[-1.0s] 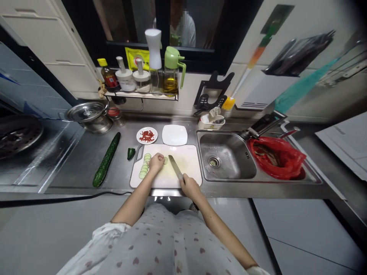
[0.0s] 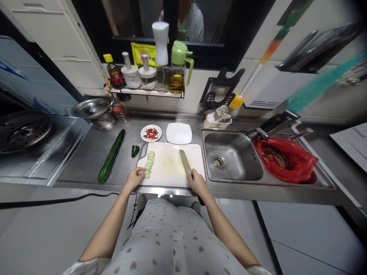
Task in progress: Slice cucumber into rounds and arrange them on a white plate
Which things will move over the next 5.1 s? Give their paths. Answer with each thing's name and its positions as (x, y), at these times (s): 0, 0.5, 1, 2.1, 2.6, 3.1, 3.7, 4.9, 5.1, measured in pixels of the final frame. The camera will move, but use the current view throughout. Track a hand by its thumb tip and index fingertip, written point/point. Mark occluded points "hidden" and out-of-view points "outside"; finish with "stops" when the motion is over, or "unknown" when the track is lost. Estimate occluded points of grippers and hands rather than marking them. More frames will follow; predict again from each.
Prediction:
kitchen knife with black handle: (187, 166) (200, 163) (201, 163) (200, 160) stops
square white plate: (179, 134) (179, 134) (179, 134) (179, 134) (179, 133) (179, 134) (175, 147) (173, 158) (173, 159)
right hand: (189, 174)/(190, 175) (201, 165)/(202, 166) (201, 167)/(206, 162) (195, 144)/(196, 143) (191, 141)/(192, 143) (191, 142)/(191, 144) (188, 158)/(189, 160) (186, 170)/(187, 172) (186, 170)/(187, 172)

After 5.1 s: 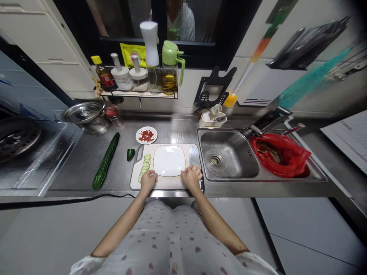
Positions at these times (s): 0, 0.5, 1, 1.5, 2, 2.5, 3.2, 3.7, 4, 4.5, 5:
round cucumber slice: hidden hidden (141, 179) (141, 179) (160, 169) (168, 163) (169, 159) stops
left hand: (156, 173)/(156, 173) (150, 173)/(150, 175) (141, 180)/(136, 178) (141, 181)/(138, 180) (159, 169)/(156, 168) (169, 163)/(167, 162) (168, 157)/(164, 156) (170, 157)/(164, 152) (169, 157)/(164, 151) (168, 157)/(166, 152) (167, 158)/(168, 154)
right hand: (183, 171)/(184, 173) (184, 169)/(186, 170) (185, 168)/(186, 170) (185, 169)/(186, 170) (173, 165)/(172, 163) (171, 162)/(168, 162) stops

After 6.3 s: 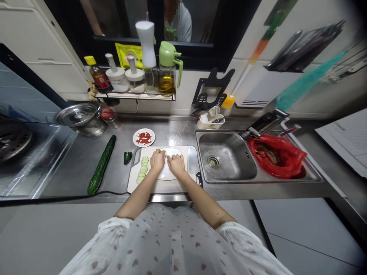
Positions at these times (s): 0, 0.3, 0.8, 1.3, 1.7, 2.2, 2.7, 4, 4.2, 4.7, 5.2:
round cucumber slice: (140, 180) (140, 180) (140, 180) (140, 180) (140, 180) (140, 180) (140, 180) (149, 174) (156, 166) (162, 165) (164, 162)
left hand: (165, 155)/(165, 152) (165, 153)/(165, 151) (165, 153)/(165, 150) (165, 153)/(165, 149) (163, 155)/(162, 151) (157, 171)/(156, 167) (140, 181)/(136, 178) (148, 173)/(145, 172) (154, 167)/(151, 165) (162, 165)/(159, 162) (162, 159)/(161, 159)
right hand: (168, 160)/(168, 157) (168, 158)/(168, 155) (168, 158)/(167, 155) (168, 158)/(167, 156) (168, 161)/(167, 159) (173, 169)/(172, 170) (174, 170)/(173, 171) (173, 169)/(171, 168) (170, 165)/(167, 162) (165, 162)/(163, 163) (168, 160)/(165, 161)

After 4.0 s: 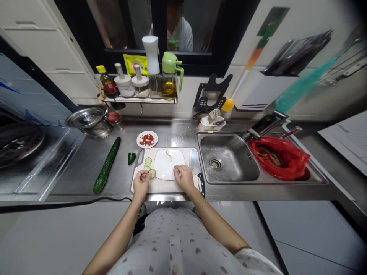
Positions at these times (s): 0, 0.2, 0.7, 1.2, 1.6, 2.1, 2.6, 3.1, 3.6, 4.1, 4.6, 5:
round cucumber slice: (152, 173) (159, 165) (165, 165) (167, 161) (168, 158) (168, 155) (168, 156) (169, 154) stops
left hand: (151, 173)/(148, 172) (158, 166)/(154, 165) (165, 164)/(162, 162) (164, 158)/(164, 159) (168, 159)/(164, 153) (168, 158)/(165, 151) (169, 158)/(164, 154) (168, 157)/(164, 153) (167, 157)/(165, 155) (167, 156)/(165, 154) stops
right hand: (175, 169)/(173, 168) (172, 164)/(169, 161) (168, 161)/(165, 162) (170, 159)/(168, 160) (171, 160)/(170, 161) (170, 158)/(170, 161) (171, 158)/(172, 160) (173, 154)/(172, 155) (173, 152)/(172, 153) (172, 152)/(172, 152) (172, 152)/(171, 152) (174, 151)/(175, 150)

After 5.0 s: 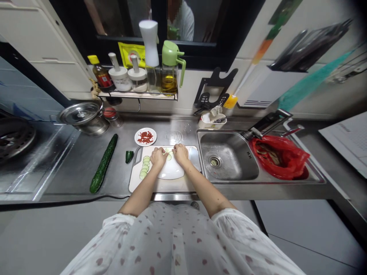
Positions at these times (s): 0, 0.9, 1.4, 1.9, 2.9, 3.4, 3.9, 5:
round cucumber slice: (143, 174) (143, 174) (143, 174) (143, 174) (143, 174) (143, 175) (143, 176) (164, 166)
left hand: (167, 152)/(164, 153) (167, 152)/(164, 153) (167, 152)/(164, 153) (166, 152)/(164, 153) (142, 175)/(139, 175) (142, 177)/(139, 176) (143, 177)/(140, 177) (165, 164)/(162, 161)
right hand: (173, 149)/(174, 149) (174, 151)/(176, 151) (174, 152)/(176, 152) (172, 155)/(174, 156) (177, 172)/(177, 174) (178, 173)/(177, 176) (177, 174)/(176, 177) (167, 161)/(165, 161)

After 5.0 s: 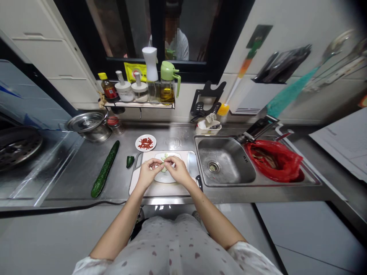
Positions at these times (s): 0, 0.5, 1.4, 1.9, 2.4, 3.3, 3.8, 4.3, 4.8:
round cucumber slice: (163, 167) (163, 162) (166, 158) (171, 163) (173, 168) (175, 169) (175, 167) stops
left hand: (165, 164)/(162, 163) (160, 158)/(160, 159) (167, 160)/(161, 152) (171, 165)/(168, 158) (174, 169)/(173, 163) (175, 169)/(175, 167) (175, 167)/(175, 165) (176, 165)/(175, 162) (176, 164)/(175, 162)
right hand: (166, 163)/(164, 163) (168, 160)/(166, 162) (170, 162)/(169, 163) (175, 167)/(173, 169) (178, 172)/(177, 173) (177, 175)/(177, 175) (177, 174)/(177, 172) (177, 171)/(177, 168) (177, 170)/(177, 168)

